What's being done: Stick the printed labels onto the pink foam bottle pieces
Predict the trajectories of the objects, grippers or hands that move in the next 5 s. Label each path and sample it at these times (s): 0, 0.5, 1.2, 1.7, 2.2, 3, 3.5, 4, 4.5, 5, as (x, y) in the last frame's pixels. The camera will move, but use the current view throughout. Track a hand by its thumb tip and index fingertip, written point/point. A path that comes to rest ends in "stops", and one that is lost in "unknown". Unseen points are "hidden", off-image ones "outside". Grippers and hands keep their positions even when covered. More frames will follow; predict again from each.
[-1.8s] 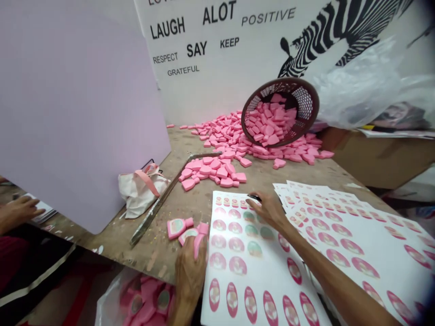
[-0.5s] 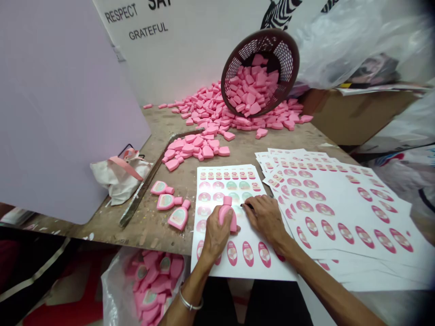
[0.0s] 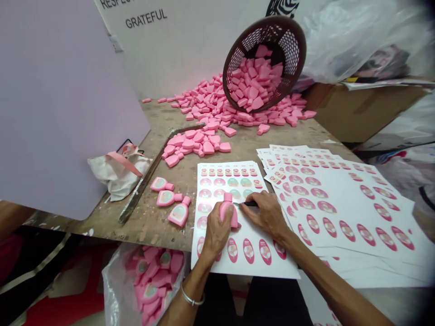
pink foam bottle: (228, 213) (227, 214) (226, 213) (231, 215) (219, 217) (185, 214) stops
pink foam bottle: hidden hidden hidden hidden hidden (225, 173) (226, 200) (227, 200) (225, 198) (225, 202)
black tweezers: (250, 204) (253, 206) (247, 211) (245, 208) (239, 175) (238, 173) (250, 189) (250, 192) (261, 188) (248, 201)
left hand: (233, 205)/(233, 208) (228, 203)/(231, 207) (208, 201)/(229, 200) (226, 207)/(231, 207) (218, 209)/(221, 210) (213, 194)/(209, 186) (233, 193)/(229, 195) (232, 191)/(231, 195) (227, 190)/(227, 192) (208, 189)/(228, 191)
right hand: (243, 204)/(248, 204) (243, 204)/(249, 205) (234, 210)/(231, 206) (233, 206)/(241, 192) (226, 186)/(232, 173) (225, 182)/(233, 171) (248, 189)/(248, 190) (246, 191)/(248, 193) (248, 187)/(254, 189) (236, 199)/(232, 197)

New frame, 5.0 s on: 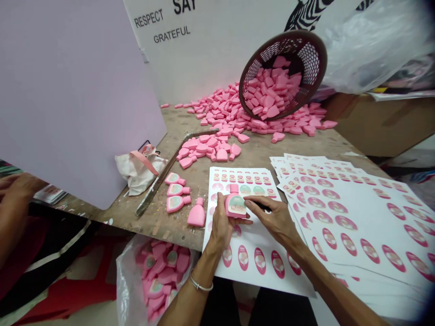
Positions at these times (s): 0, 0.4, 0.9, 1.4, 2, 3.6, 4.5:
pink foam bottle: (236, 205) (235, 204) (239, 210) (206, 212) (200, 203) stops
pink foam bottle: hidden hidden hidden (219, 155) (221, 155) (256, 204) (255, 203)
black tweezers: (260, 206) (258, 205) (248, 191) (242, 170) (231, 150) (274, 200) (294, 202)
left hand: (222, 191)/(240, 194) (222, 191)/(240, 194) (223, 197)/(236, 199) (208, 202)/(207, 202) (197, 200)/(197, 192) (259, 196)/(257, 200) (255, 194)/(256, 196)
right hand: (248, 203)/(244, 200) (246, 202)/(242, 201) (233, 203)/(242, 181) (234, 169)/(235, 169) (220, 151)/(227, 157) (271, 201)/(273, 201) (281, 196)/(278, 194)

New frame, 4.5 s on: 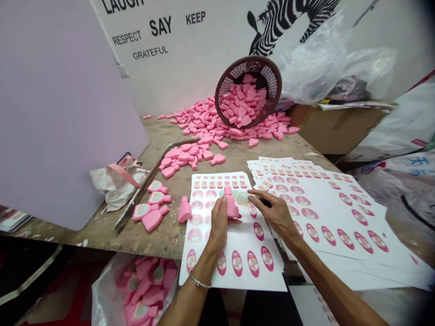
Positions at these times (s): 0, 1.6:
black tweezers: (263, 200) (233, 199)
right hand: (252, 196)/(251, 194) (217, 208)/(224, 193)

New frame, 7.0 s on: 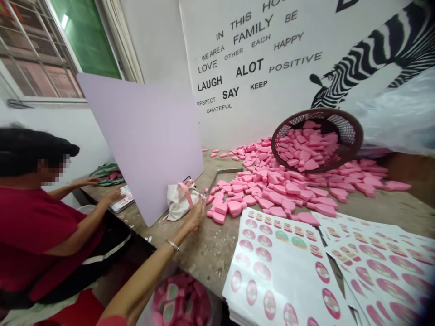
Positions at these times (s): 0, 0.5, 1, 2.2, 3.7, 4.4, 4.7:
pink foam bottle: hidden (194, 220) (250, 266) (231, 277) (249, 279) (275, 234) (274, 234)
black tweezers: hidden hidden hidden (347, 304) (319, 247) (296, 241) (298, 241)
left hand: (208, 206)/(206, 202) (194, 224)/(192, 221) (232, 269)/(234, 264) (241, 275)/(235, 271) (264, 275)/(260, 282) (282, 229)/(278, 231) (280, 227)/(277, 229)

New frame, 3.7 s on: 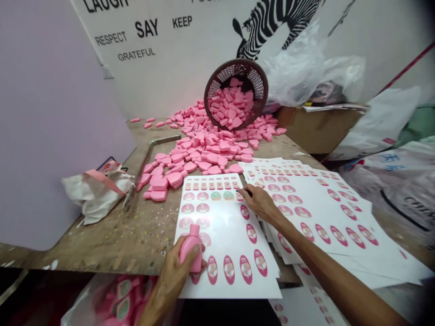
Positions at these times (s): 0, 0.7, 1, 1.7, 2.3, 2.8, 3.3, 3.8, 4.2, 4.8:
pink foam bottle: (192, 250) (215, 195) (215, 195) (212, 193) (212, 193) (212, 198) (214, 203) (213, 203) (215, 211) (166, 204)
black tweezers: (246, 191) (231, 192) (233, 191) (229, 187) (230, 190) (238, 194) (235, 203) (228, 202) (221, 192) (243, 162)
left hand: (204, 240)/(203, 244) (220, 187)/(217, 189) (218, 186)/(216, 188) (214, 183)/(213, 187) (212, 184)/(213, 186) (198, 185)/(217, 195) (198, 191)/(221, 202) (198, 192)/(216, 199) (195, 196)/(217, 201) (173, 193)/(173, 192)
right hand: (244, 190)/(247, 197) (231, 191)/(231, 193) (232, 191)/(233, 194) (229, 186)/(229, 189) (223, 189)/(228, 190) (226, 191)/(225, 190) (221, 200)/(219, 199) (216, 201)/(219, 199) (207, 204)/(218, 181) (241, 170)/(243, 161)

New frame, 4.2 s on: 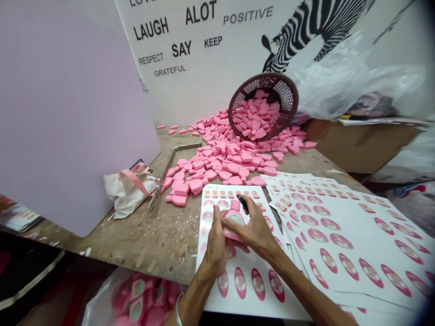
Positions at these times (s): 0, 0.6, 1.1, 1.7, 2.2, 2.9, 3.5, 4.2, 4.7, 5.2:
pink foam bottle: (233, 223) (184, 209) (178, 212) stops
pink foam bottle: (258, 182) (258, 180) (243, 199) (241, 203) (241, 204) (241, 203) (241, 219) (241, 222) (237, 226) (239, 228)
black tweezers: (243, 204) (264, 174) (264, 203) (261, 202) (261, 203) (264, 202) (268, 220) (263, 215) (272, 219) (272, 224)
left hand: (218, 206)/(238, 213) (195, 200)/(194, 199) (246, 194)/(243, 198) (248, 196)/(243, 200) (248, 196)/(244, 200) (246, 194)/(242, 201) (226, 199)/(246, 208) (239, 209)/(247, 215) (219, 206)/(246, 216) (220, 208)/(246, 217)
right hand: (228, 215)/(240, 192) (262, 182)/(264, 174) (254, 203)/(255, 201) (258, 200)/(258, 203) (256, 201)/(258, 204) (252, 200)/(259, 202) (251, 215)/(248, 213) (248, 213)/(258, 202) (261, 213)/(257, 210) (261, 222)/(257, 213)

